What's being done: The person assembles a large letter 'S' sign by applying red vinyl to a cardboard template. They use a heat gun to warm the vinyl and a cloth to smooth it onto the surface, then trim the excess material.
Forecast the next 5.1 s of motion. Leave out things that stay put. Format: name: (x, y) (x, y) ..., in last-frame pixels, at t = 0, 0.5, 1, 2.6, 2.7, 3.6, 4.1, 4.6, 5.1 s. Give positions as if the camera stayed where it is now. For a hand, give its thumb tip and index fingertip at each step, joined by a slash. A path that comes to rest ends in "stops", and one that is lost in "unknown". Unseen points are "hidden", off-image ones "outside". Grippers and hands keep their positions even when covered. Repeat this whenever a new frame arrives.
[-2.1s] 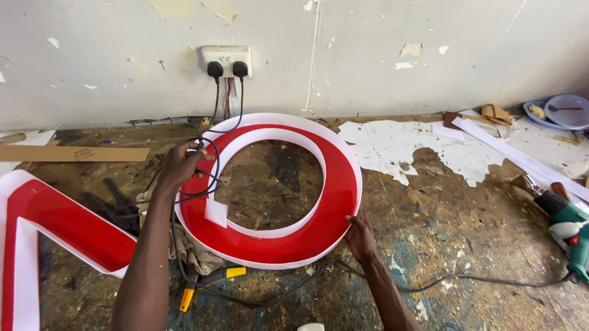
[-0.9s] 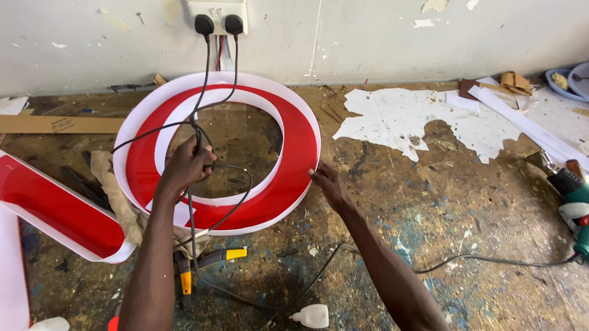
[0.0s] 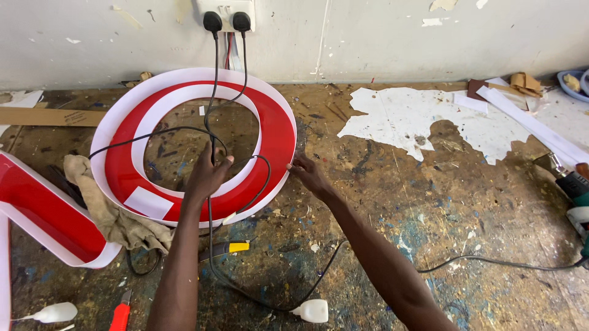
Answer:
red and white letter O: (193, 147) (207, 138) stops
black power cords: (213, 156) (213, 183) (362, 267) stops
beige cloth: (115, 216) (115, 216) (115, 216) outside outside outside (358, 178) outside (479, 165)
left hand: (232, 159)/(211, 147) (230, 207)/(219, 188) (234, 218)/(237, 204) (347, 259)/(356, 237) (342, 266)/(347, 249) (356, 197)/(341, 188) (342, 164)/(319, 164) (428, 177)/(406, 171) (495, 211)/(456, 188)
right hand: (278, 168)/(278, 158) (286, 223)/(283, 211) (262, 229)/(255, 220) outside outside outside (442, 196)/(424, 185) outside (580, 142)/(582, 149)

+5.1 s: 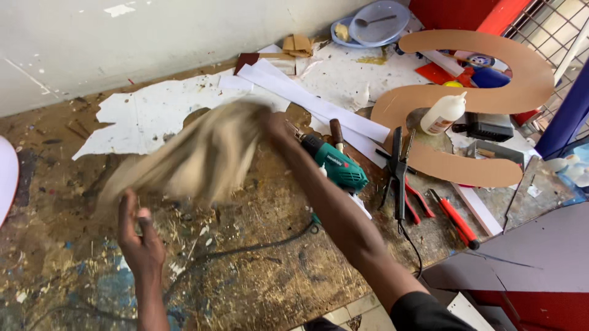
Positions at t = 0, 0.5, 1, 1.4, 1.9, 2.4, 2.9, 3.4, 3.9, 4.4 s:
beige cloth: (198, 156) (361, 76) (300, 165) (299, 166) (312, 256) (252, 246) (172, 188) (78, 120) stops
left hand: (142, 219)/(129, 200) (164, 236)/(148, 227) (179, 275)/(183, 250) (207, 266)/(205, 251) (199, 266)/(200, 252) (251, 266)/(245, 236) (137, 185)/(119, 179) (128, 179)/(104, 159) (252, 200)/(257, 176) (380, 189)/(380, 171)
right hand: (253, 114)/(249, 122) (301, 171)/(308, 147) (297, 211)/(294, 196) (339, 236)/(328, 224) (323, 269)/(304, 229) (228, 226)/(234, 198) (198, 236)/(204, 211) (223, 214)/(222, 206) (296, 210)/(288, 202) (420, 173)/(425, 148)

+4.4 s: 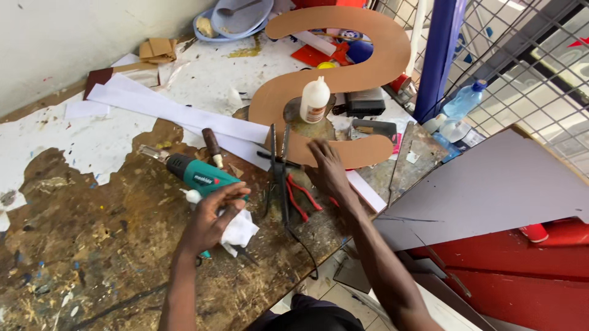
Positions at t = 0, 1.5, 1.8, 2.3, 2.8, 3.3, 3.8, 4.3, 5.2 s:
tan letter S cutout: (331, 81) (243, 49) (193, 93) (62, 138) outside (46, 246) (47, 234) (53, 226) (51, 217)
small white glue bottle with nozzle: (192, 196) (192, 196) (192, 196) (192, 196) (192, 196) (192, 196) (163, 186) (173, 203) (246, 132)
left hand: (244, 209)/(245, 187) (193, 171)/(189, 136) (137, 190)/(134, 178) outside outside/(5, 322) (97, 308)/(90, 290) (104, 272)/(106, 268) (151, 292)/(134, 263) (164, 252)/(144, 238)
right hand: (301, 173)/(301, 147) (287, 195)/(279, 148) (262, 225)/(240, 186) (153, 283)/(132, 251) outside (104, 283)/(108, 272) (148, 212)/(130, 193) (164, 203)/(156, 202) (245, 127)/(244, 129)

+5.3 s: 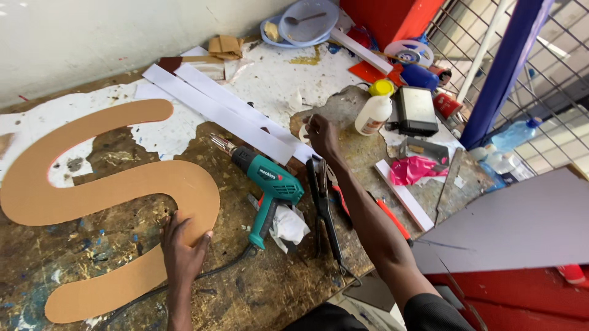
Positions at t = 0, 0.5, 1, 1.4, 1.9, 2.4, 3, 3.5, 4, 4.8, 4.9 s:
small white glue bottle with nozzle: (296, 99) (296, 99) (296, 99) (298, 107) (309, 121) stops
teal heat gun: (271, 178) (271, 178) (271, 178) (271, 178) (271, 178) (260, 172) (231, 193) (234, 196) (230, 196) stops
small brown spray bottle: (295, 166) (295, 166) (295, 166) (295, 166) (295, 166) (295, 166) (263, 142) (297, 127) (321, 133) (308, 131) (308, 131)
left hand: (213, 234)/(194, 219) (223, 215)/(202, 203) (218, 210)/(200, 203) (215, 210)/(201, 203) (213, 210)/(200, 205) (222, 210)/(212, 205) (247, 241)/(229, 213) stops
right hand: (305, 126)/(303, 127) (297, 137)/(295, 123) (305, 111)/(299, 107) (293, 109)/(282, 108) (316, 140)/(302, 140) (261, 196)/(268, 160) (265, 153)/(263, 139) (307, 139)/(301, 133) (320, 130)/(319, 130) (316, 125)/(309, 115) (311, 124)/(311, 122)

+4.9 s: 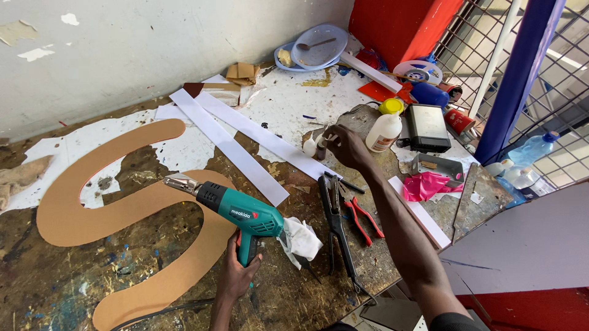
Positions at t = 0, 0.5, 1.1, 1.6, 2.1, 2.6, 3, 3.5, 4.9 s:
teal heat gun: (244, 213) (244, 213) (253, 209) (265, 195) (259, 204) (254, 203) stops
left hand: (262, 259)/(242, 232) (261, 259)/(241, 233) (267, 259)/(255, 231) (265, 240)/(259, 211) (249, 266)/(248, 246) outside outside outside outside
right hand: (325, 143)/(325, 141) (330, 134)/(333, 134) (292, 194)/(292, 189) (285, 210)/(285, 195) (244, 261)/(240, 248) (205, 288)/(191, 277) outside outside outside

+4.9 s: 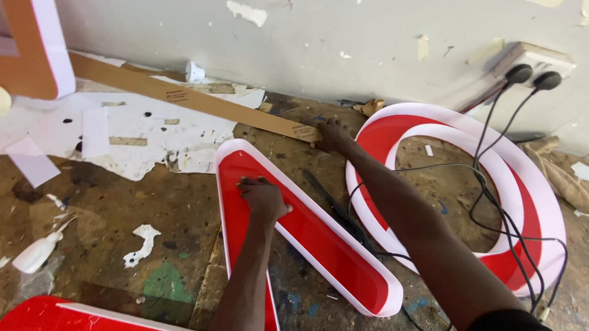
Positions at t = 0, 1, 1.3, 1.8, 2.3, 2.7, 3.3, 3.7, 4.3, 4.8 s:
long tan strips: (193, 99) (203, 99) (285, 108) (334, 172) (367, 189) (384, 190) (433, 219) outside outside outside
left hand: (288, 211)/(259, 180) (291, 203)/(260, 178) (298, 174)/(281, 173) (378, 172)/(373, 182) (429, 198)/(424, 203) (434, 213)/(425, 211) (501, 258)/(481, 254) outside outside outside
right hand: (307, 148)/(313, 127) (337, 118)/(342, 117) (432, 161)/(425, 166) (493, 261)/(476, 245) (551, 309)/(531, 304) (564, 303)/(534, 293) outside outside outside outside

